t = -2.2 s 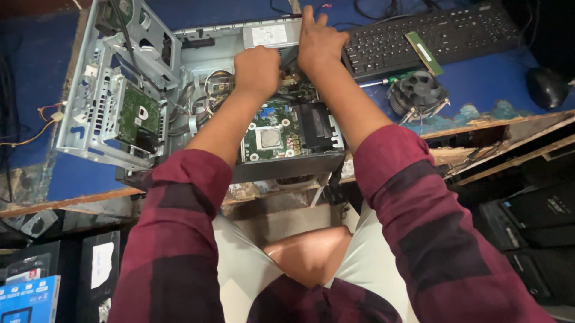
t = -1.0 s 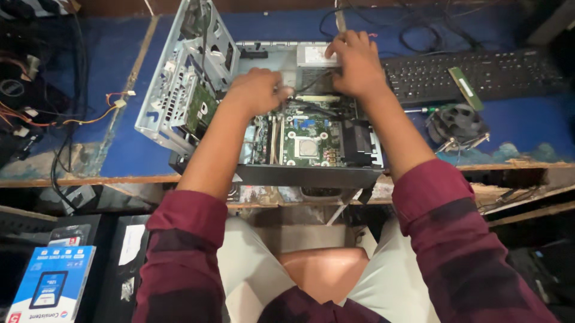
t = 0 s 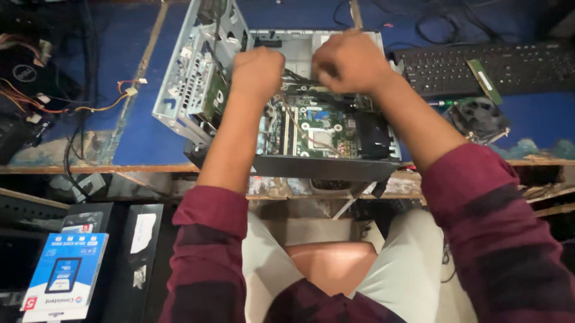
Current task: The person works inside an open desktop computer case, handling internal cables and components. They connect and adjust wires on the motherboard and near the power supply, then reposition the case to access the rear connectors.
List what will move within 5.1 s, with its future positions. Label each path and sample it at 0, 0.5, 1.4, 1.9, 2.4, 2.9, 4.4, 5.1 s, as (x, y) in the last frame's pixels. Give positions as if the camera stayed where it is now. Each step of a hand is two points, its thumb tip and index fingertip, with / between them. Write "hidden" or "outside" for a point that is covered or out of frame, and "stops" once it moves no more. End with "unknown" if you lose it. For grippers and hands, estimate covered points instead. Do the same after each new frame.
power supply cable bundle: (292, 81) (270, 82) (279, 80) (279, 77) (282, 79) (284, 81) stops
left hand: (277, 69)/(277, 67) (261, 60)/(260, 43) (263, 61)/(261, 54) (263, 61)/(262, 49) (263, 64)/(261, 55) (270, 63)/(263, 58) (274, 67)/(262, 61) (277, 68)/(267, 55)
right hand: (322, 73)/(321, 66) (282, 126)/(266, 117) (284, 133)/(268, 126) (284, 135)/(275, 116) (272, 143)/(269, 129) (283, 145)/(262, 133) (282, 147)/(275, 138) (282, 144)/(279, 140)

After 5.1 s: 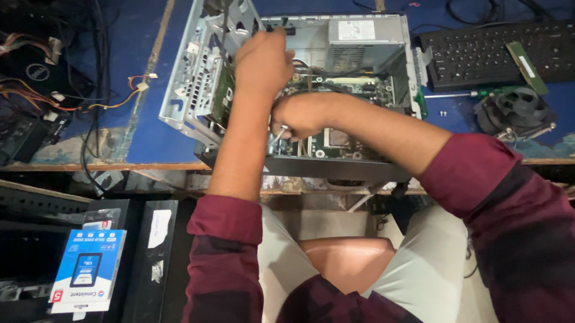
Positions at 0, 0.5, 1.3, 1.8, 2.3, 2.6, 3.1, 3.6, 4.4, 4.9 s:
power supply cable bundle: (303, 72) (301, 71) (294, 66) (289, 80) (290, 69) (292, 63) (295, 60) (292, 61) (287, 65) (286, 68)
left hand: (291, 57)/(280, 43) (286, 58)/(279, 43) (272, 45)/(268, 34) (273, 48)/(270, 41) (273, 47)/(270, 37) (279, 62)/(269, 51) (272, 83)/(272, 72) (271, 79)/(270, 73) (272, 83)/(271, 78) (275, 84)/(271, 75)
right hand: (296, 138)/(293, 133) (295, 139)/(283, 126) (294, 101)/(283, 93) (308, 86)/(291, 80) (288, 111)/(276, 108) (298, 107)/(284, 106) (299, 109)/(285, 106) (296, 107)/(286, 106) (301, 106)/(297, 103) (299, 106)/(291, 105)

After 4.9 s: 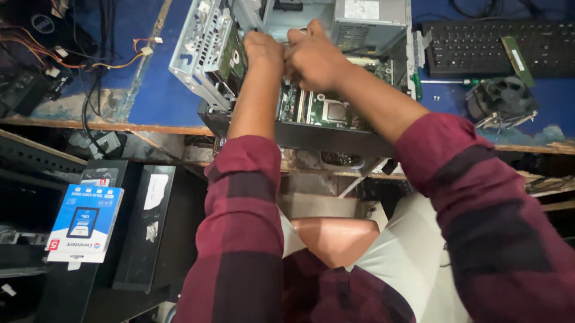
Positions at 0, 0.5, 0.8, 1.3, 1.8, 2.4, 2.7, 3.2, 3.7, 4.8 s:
power supply cable bundle: (290, 43) (289, 47) (326, 40) (317, 51) (319, 51) (319, 53) (320, 54) (318, 50) (332, 33) (338, 55)
left hand: (279, 59)/(275, 51) (275, 50)/(267, 40) (281, 79)/(274, 57) (283, 72)/(283, 59) (289, 67)/(283, 58) (288, 80)/(277, 59) (285, 77)/(279, 61) (282, 74)/(277, 54) (337, 41)/(323, 15) (325, 61)/(298, 49)
right hand: (300, 81)/(293, 79) (300, 75)/(291, 73) (338, 37)/(335, 30) (333, 58)/(335, 42) (336, 52)/(332, 47) (334, 90)/(333, 55) (328, 89)/(331, 60) (328, 89)/(333, 63) (348, 33)/(349, 21) (354, 102)/(367, 103)

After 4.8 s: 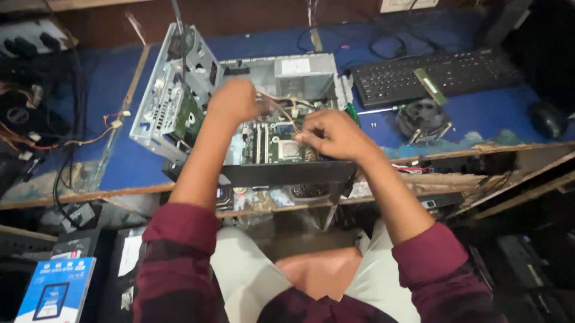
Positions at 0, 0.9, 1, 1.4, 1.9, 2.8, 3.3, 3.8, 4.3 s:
power supply cable bundle: (280, 105) (288, 101) (287, 101) (288, 102) (289, 101) (295, 92) (259, 87) (268, 92) (272, 92)
black plastic fan shroud: hidden hidden hidden hidden (327, 143) (343, 120) (350, 108) stops
left hand: (273, 110)/(249, 104) (310, 170)/(315, 166) (308, 170)/(316, 164) (308, 170)/(312, 165) (314, 168)/(317, 168) (320, 128)/(338, 107) (288, 115)/(296, 107) (262, 112)/(258, 109) (263, 123)/(249, 117)
right hand: (298, 140)/(310, 139) (305, 128)/(316, 133) (306, 128)/(315, 133) (305, 129)/(315, 136) (319, 113)/(323, 126) (351, 80)/(338, 69) (295, 85)/(282, 65) (315, 73)/(303, 66) (296, 98)/(310, 62)

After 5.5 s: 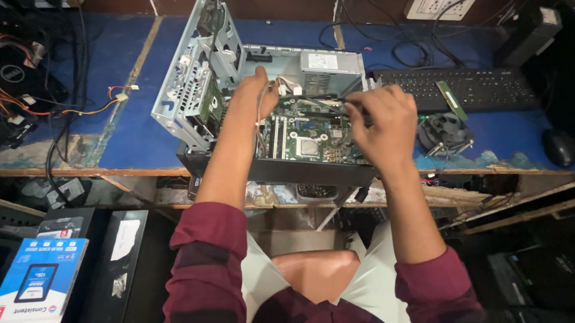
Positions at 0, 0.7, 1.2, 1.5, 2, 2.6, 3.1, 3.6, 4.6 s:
power supply cable bundle: (286, 90) (283, 85) (277, 86) (282, 89) (281, 91) (277, 91) (271, 89) (268, 92) (267, 98)
left hand: (276, 83)/(260, 81) (269, 91)/(265, 75) (266, 86)/(258, 82) (270, 91)/(272, 87) (269, 110)/(280, 104) (272, 116)/(281, 103) (275, 107)/(259, 75) (269, 101)/(264, 84) (268, 95)/(264, 94)
right hand: (348, 106)/(350, 100) (325, 109)/(322, 90) (320, 111)/(316, 94) (329, 107)/(323, 92) (335, 122)/(320, 118) (332, 94)/(317, 79) (320, 99)/(311, 97) (327, 118)/(327, 111) (330, 123)/(330, 112)

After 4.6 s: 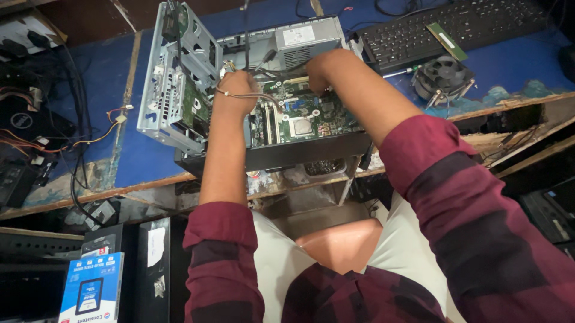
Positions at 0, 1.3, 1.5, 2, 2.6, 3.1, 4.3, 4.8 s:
left hand: (253, 81)/(250, 82) (245, 77)/(241, 48) (247, 76)/(242, 46) (249, 79)/(242, 47) (248, 77)/(242, 45) (249, 79)/(242, 49) (254, 85)/(255, 63) (249, 83)/(252, 70)
right hand: (321, 95)/(320, 84) (302, 65)/(290, 66) (296, 65)/(291, 67) (287, 98)/(289, 93) (271, 103)/(271, 101) (273, 102)/(272, 101) (273, 104)/(263, 96) (270, 103)/(270, 100)

